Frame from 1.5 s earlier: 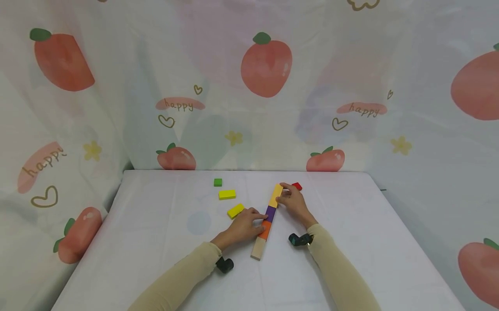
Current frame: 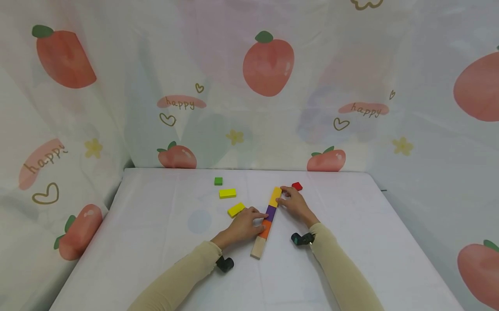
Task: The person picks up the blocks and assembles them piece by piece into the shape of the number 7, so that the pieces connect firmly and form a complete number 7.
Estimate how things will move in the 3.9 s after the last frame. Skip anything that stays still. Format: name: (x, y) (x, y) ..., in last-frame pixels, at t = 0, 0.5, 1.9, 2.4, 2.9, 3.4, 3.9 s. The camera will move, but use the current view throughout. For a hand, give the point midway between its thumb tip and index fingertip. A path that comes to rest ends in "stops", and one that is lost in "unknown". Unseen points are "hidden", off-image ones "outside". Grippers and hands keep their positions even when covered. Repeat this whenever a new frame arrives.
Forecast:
left hand: (276, 221) (276, 222) (279, 205) stops
right hand: (288, 193) (287, 194) (289, 193) (289, 194) (291, 192) (296, 186) (305, 182)

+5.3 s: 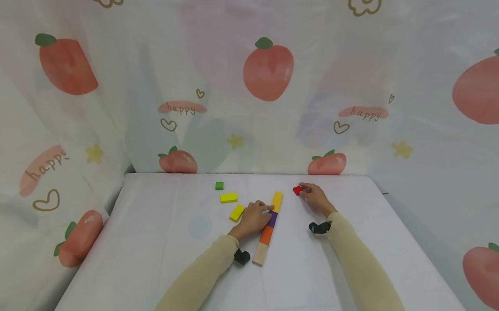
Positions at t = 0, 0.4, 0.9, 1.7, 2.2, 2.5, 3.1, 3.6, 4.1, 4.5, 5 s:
small red block: (298, 190) (298, 190) (299, 191) (298, 191) (298, 192) (299, 191) (294, 189) (287, 188) (283, 187) stops
right hand: (308, 188) (308, 189) (310, 189) (309, 191) (309, 191) (309, 191) (306, 189) (298, 188) (294, 187) stops

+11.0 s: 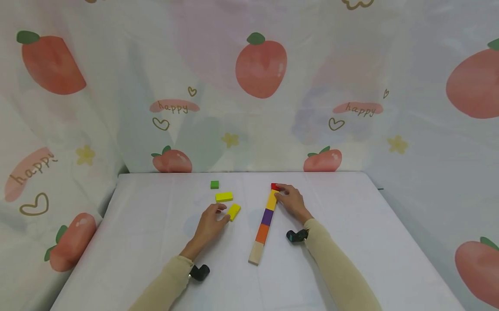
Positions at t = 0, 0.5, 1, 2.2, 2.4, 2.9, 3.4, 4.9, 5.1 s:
yellow rectangular block: (233, 212) (233, 211) (233, 212) (241, 203) (243, 202) (247, 198) (252, 195) (259, 190) (261, 189)
left hand: (237, 211) (241, 214) (240, 216) (245, 204) (246, 203) (251, 198) (256, 196) (264, 189) (265, 189)

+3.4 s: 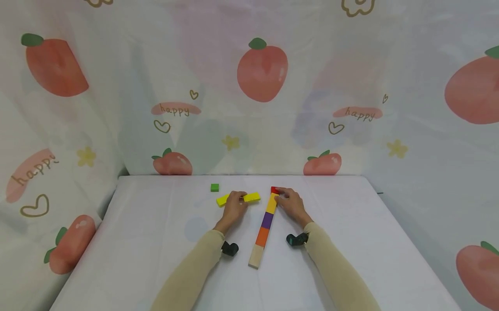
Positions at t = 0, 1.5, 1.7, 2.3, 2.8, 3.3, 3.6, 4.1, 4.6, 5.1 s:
yellow rectangular block: (252, 198) (259, 193) (261, 192) stops
left hand: (256, 199) (264, 192) (265, 191) stops

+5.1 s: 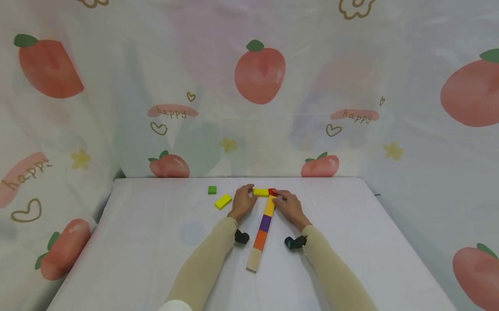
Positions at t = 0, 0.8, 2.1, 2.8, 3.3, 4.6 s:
left hand: (264, 190) (261, 192) (239, 196) (230, 198) (229, 201) (226, 202)

